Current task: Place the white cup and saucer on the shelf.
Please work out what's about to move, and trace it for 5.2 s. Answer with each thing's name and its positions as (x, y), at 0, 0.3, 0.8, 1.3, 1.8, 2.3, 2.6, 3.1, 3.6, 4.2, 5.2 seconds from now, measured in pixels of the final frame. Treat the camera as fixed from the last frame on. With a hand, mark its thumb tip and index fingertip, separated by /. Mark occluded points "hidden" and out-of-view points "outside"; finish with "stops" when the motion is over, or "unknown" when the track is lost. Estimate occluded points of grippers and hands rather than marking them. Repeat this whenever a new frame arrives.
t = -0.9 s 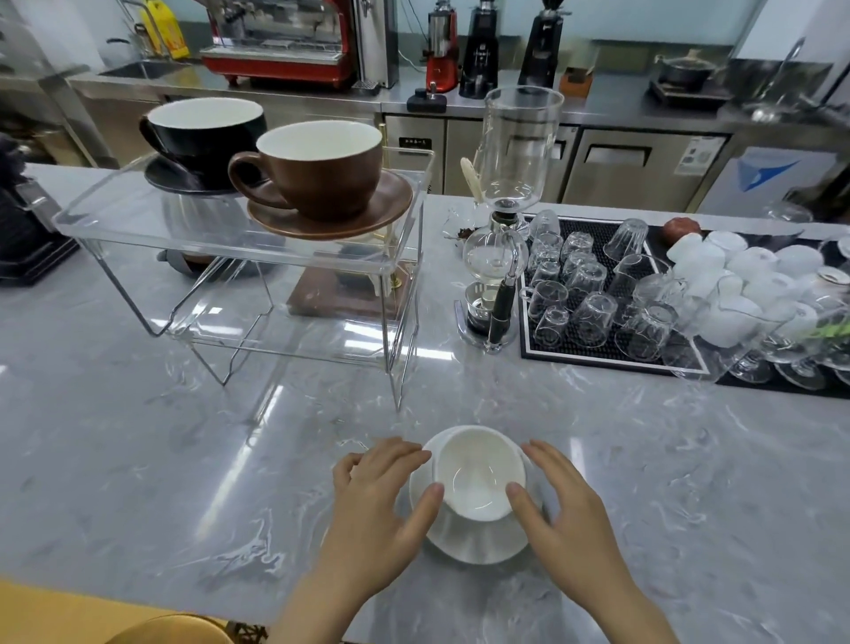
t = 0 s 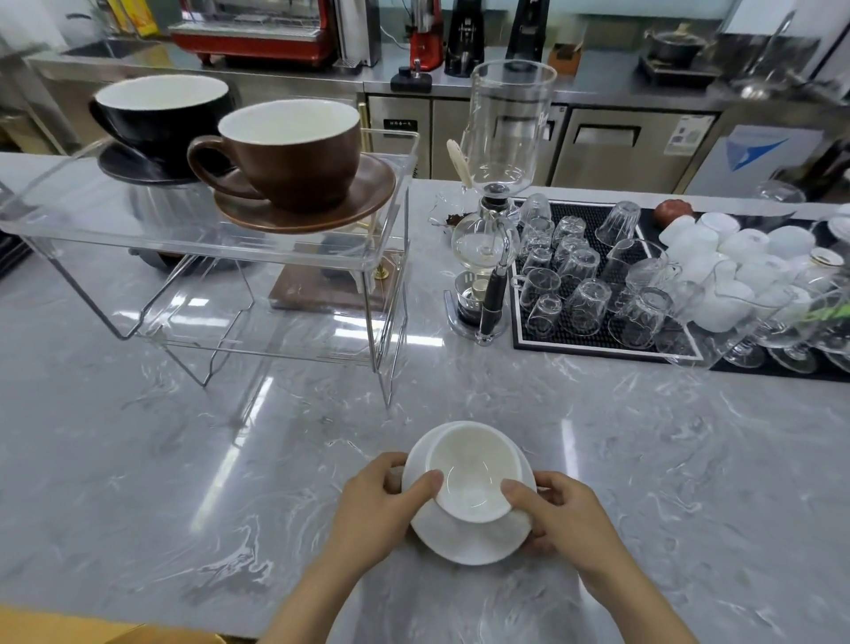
white cup and saucer: (471, 489) (471, 490) (470, 491) (426, 485) (313, 487) (218, 460) (191, 398) (214, 316) (248, 271) (264, 270) (245, 272)
left hand: (440, 476)/(426, 464) (442, 480)/(418, 493) (443, 484)/(413, 495) (395, 496)/(377, 488) (271, 505)/(268, 492) (160, 482)/(182, 459) (121, 411)/(160, 389) (161, 296)/(183, 332) (208, 249)/(224, 284) (233, 245)/(236, 273) (200, 278)/(196, 276)
right hand: (497, 490)/(510, 488) (501, 491)/(513, 498) (499, 490)/(512, 494) (457, 493)/(472, 477) (343, 496)/(366, 469) (251, 470)/(288, 439) (239, 403)/(261, 385) (245, 301)/(265, 319) (267, 246)/(303, 246) (289, 243)/(313, 270) (266, 288)/(298, 283)

